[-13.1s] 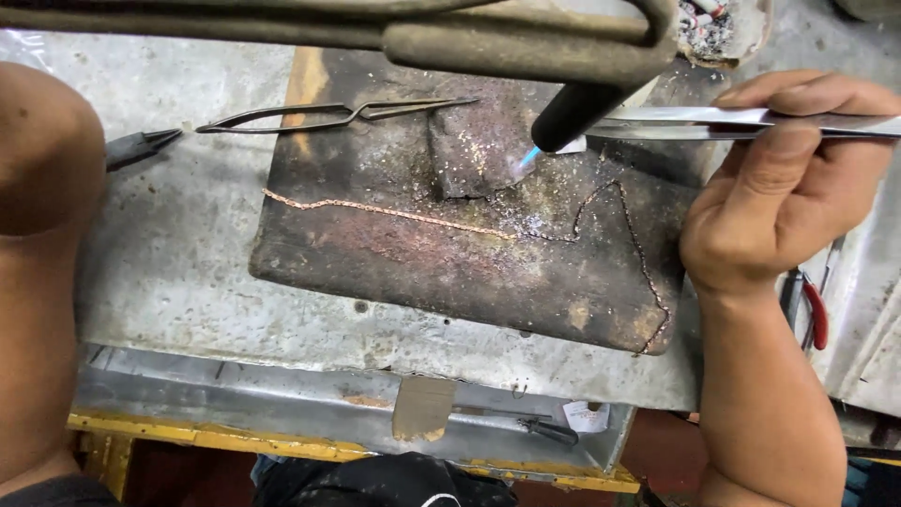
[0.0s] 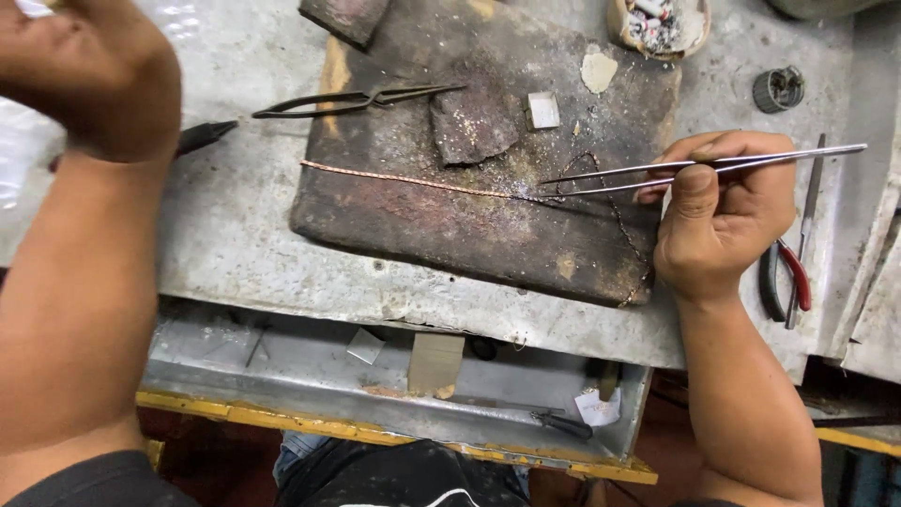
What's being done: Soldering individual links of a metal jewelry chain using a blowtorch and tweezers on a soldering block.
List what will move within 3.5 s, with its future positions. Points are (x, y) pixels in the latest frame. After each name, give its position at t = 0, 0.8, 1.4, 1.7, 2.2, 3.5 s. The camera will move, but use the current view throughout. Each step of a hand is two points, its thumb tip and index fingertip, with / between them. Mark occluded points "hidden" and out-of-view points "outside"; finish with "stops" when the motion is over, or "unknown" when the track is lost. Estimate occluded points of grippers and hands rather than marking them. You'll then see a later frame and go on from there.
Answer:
brass blowtorch: hidden (597, 6) (323, 2) (362, 99) (372, 144) (372, 133)
long silver tweezers: (704, 166) (815, 292) (702, 198) (700, 176) (708, 170) (686, 177)
left hand: outside outside outside/(115, 49) (190, 21)/(176, 79) (239, 67)/(208, 128) (164, 78)/(166, 79)
right hand: (700, 164)/(711, 161) (857, 289)/(846, 287) (704, 194)/(710, 187) (701, 173)/(706, 170) (690, 165)/(697, 168) (686, 174)/(699, 169)

